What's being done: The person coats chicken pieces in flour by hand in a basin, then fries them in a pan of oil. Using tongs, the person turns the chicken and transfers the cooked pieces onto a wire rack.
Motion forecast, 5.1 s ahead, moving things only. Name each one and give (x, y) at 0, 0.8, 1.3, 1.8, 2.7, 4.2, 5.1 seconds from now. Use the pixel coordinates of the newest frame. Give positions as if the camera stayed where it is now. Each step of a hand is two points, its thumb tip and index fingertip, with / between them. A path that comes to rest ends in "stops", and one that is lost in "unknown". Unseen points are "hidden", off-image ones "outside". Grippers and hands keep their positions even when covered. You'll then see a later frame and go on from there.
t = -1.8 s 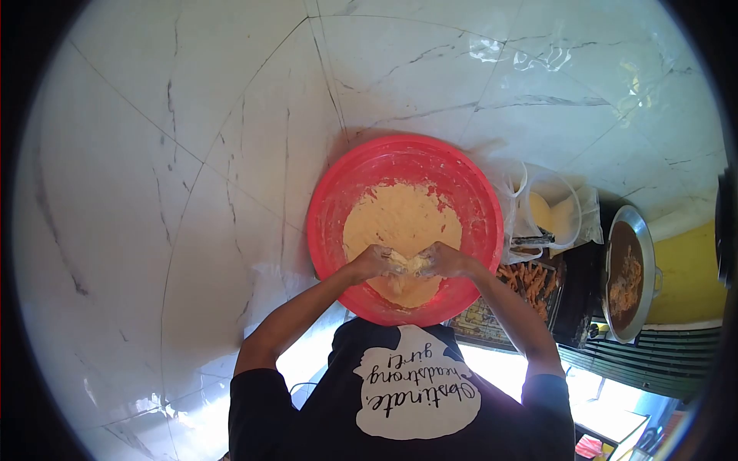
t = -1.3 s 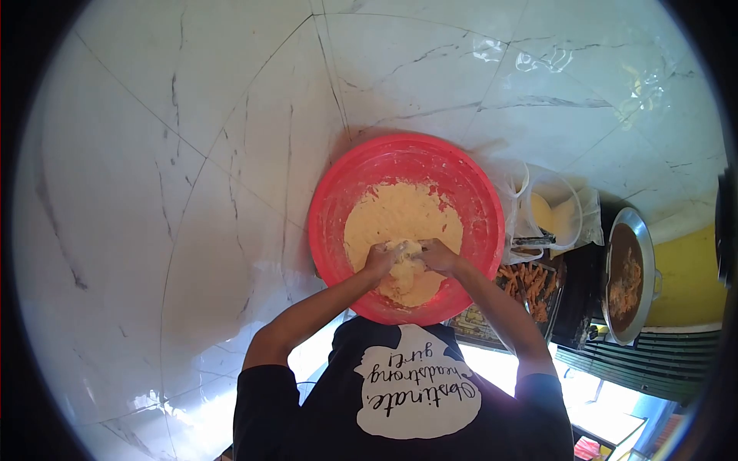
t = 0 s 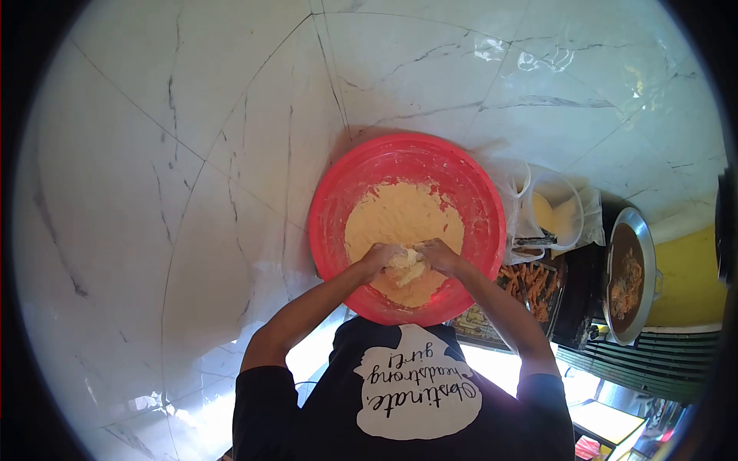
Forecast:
flour-coated chicken piece: (407, 258) (410, 256) (404, 262) (408, 269) hidden (410, 273) hidden
left hand: (403, 245)/(405, 252) (394, 257)/(401, 252) (396, 265)/(398, 258) (403, 245)/(410, 260) (396, 236)/(391, 235) (403, 245)/(403, 263) (388, 264)/(385, 262)
right hand: (416, 248)/(411, 252) (414, 260)/(409, 247) (416, 270)/(413, 261) (409, 261)/(412, 268) (407, 243)/(414, 232) (404, 260)/(405, 264) (416, 265)/(415, 256)

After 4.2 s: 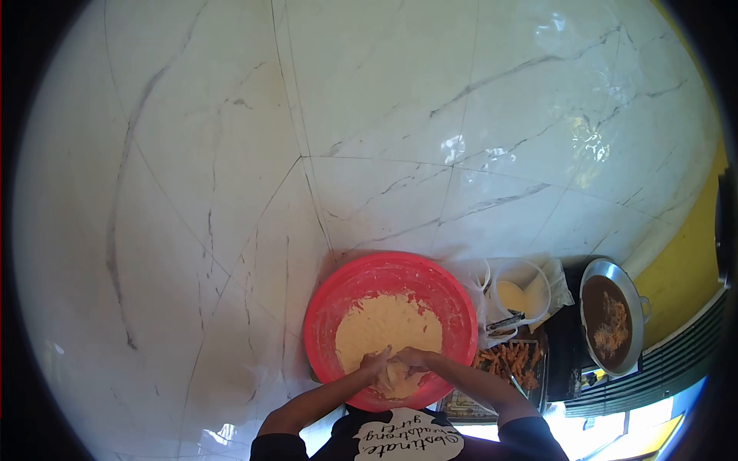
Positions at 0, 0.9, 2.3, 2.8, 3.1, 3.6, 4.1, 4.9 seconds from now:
flour-coated chicken piece: (397, 370) hidden (390, 361) (391, 367) (394, 355) (393, 356) (388, 360) (396, 356)
left hand: (388, 347)/(389, 363) (376, 364)/(373, 363) (394, 371)/(395, 365) (386, 361)/(382, 371) (390, 351)/(390, 351) (389, 361)/(386, 357) (384, 367)/(383, 358) (393, 348)/(392, 349)
right hand: (390, 359)/(392, 363) (401, 362)/(399, 355) (398, 370)/(395, 368) (398, 361)/(403, 362) (394, 348)/(391, 352) (395, 363)/(393, 358) (391, 366)/(393, 357) (395, 344)/(390, 348)

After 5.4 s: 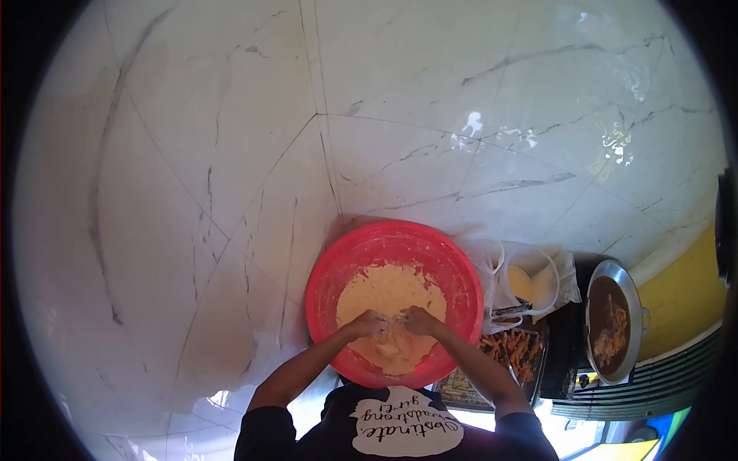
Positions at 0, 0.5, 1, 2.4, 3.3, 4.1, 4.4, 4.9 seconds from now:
flour-coated chicken piece: (392, 326) (391, 339) hidden (394, 343) (394, 327) (396, 337) stops
left hand: (388, 324)/(388, 324) (381, 343)/(384, 334) (385, 338)/(375, 342) (386, 354)/(386, 338) (389, 329)/(395, 322) (384, 332)/(382, 331) (396, 327)/(391, 335) (384, 324)/(378, 312)
right hand: (399, 320)/(399, 316) (399, 348)/(394, 335) (406, 342)/(405, 339) (406, 350)/(401, 339) (400, 336)/(398, 330) (412, 321)/(421, 321) (392, 321)/(389, 327) (390, 331)/(397, 313)

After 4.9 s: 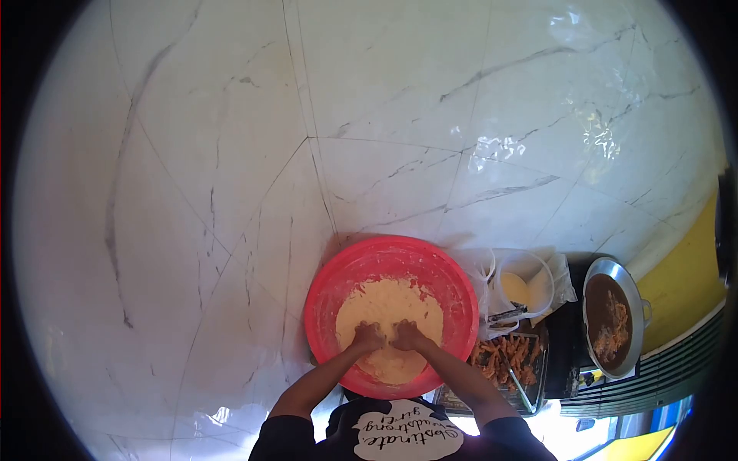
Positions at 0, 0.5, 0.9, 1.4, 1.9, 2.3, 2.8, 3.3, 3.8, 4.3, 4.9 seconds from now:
flour-coated chicken piece: (394, 347) (393, 342) (391, 338) (392, 339) (393, 340) (394, 340) (394, 330) (404, 327) (415, 323) (415, 299) (396, 321)
left hand: (383, 337)/(376, 325) (379, 346)/(372, 344) (396, 338)/(393, 339) (380, 325)/(374, 319) (376, 339)/(370, 345) (394, 331)/(390, 332) (388, 331)/(390, 322) (372, 348)/(368, 336) (368, 336)/(369, 331) (362, 325)/(366, 324) (364, 331)/(367, 326)
right hand: (389, 342)/(394, 325) (406, 342)/(415, 342) (396, 332)/(393, 339) (395, 333)/(401, 321) (409, 335)/(420, 341) (394, 334)/(393, 335) (402, 339)/(401, 331) (397, 357)/(397, 346) (409, 327)/(409, 319) (416, 298)/(414, 290) (426, 321)/(427, 322)

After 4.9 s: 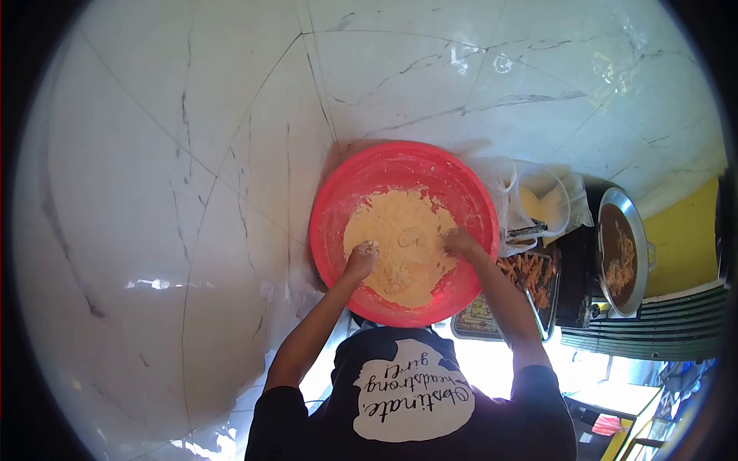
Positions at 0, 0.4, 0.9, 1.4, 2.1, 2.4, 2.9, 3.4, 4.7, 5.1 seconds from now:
flour-coated chicken piece: (409, 237) (409, 238) (413, 236) (420, 203) (405, 207) (418, 221) (426, 234) (514, 246) (602, 244) (609, 247)
left hand: (375, 250)/(378, 245) (376, 250)/(377, 243) (378, 250)/(380, 244) (373, 200)/(372, 207) (363, 206)/(356, 203) (342, 215)/(331, 205) (347, 229)/(346, 225) (375, 238)/(370, 232) (388, 247)/(380, 247) (387, 241)/(383, 244)
right hand: (440, 237)/(440, 237) (414, 241)/(416, 247) (430, 225)/(432, 226) (436, 194)/(440, 189) (418, 200)/(426, 185) (429, 209)/(437, 190) (444, 226)/(451, 212) (543, 241)/(549, 224) (620, 233)/(621, 228) (623, 219)/(620, 210)

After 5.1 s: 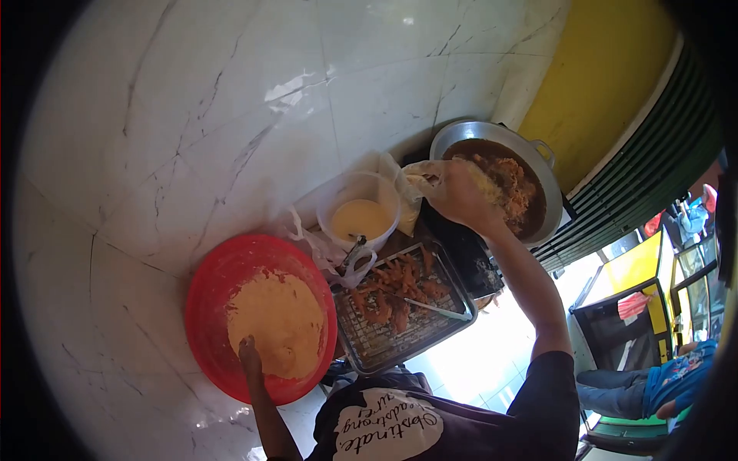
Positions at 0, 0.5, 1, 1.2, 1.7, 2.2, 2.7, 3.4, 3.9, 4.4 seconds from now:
flour-coated chicken piece: (284, 356) (284, 356) (276, 334) (275, 334) (273, 336) (282, 342) (275, 338) (249, 299) (253, 312) (266, 316)
left hand: (250, 336)/(254, 337) (260, 344)/(263, 352) (252, 323)/(267, 330) (263, 328)/(272, 336) (276, 343)/(277, 345) (280, 347)/(283, 351) (265, 341)/(270, 341) (240, 325)/(246, 322) (240, 324)/(246, 327) (236, 341)/(241, 338)
right hand: (417, 180)/(411, 171) (283, 325)/(291, 317) (270, 308)/(283, 319) (269, 314)/(280, 300) (281, 333)/(275, 321) (294, 347)/(292, 339) (289, 338)/(282, 332) (250, 299)/(246, 289) (251, 306)/(253, 293) (269, 321)/(264, 312)

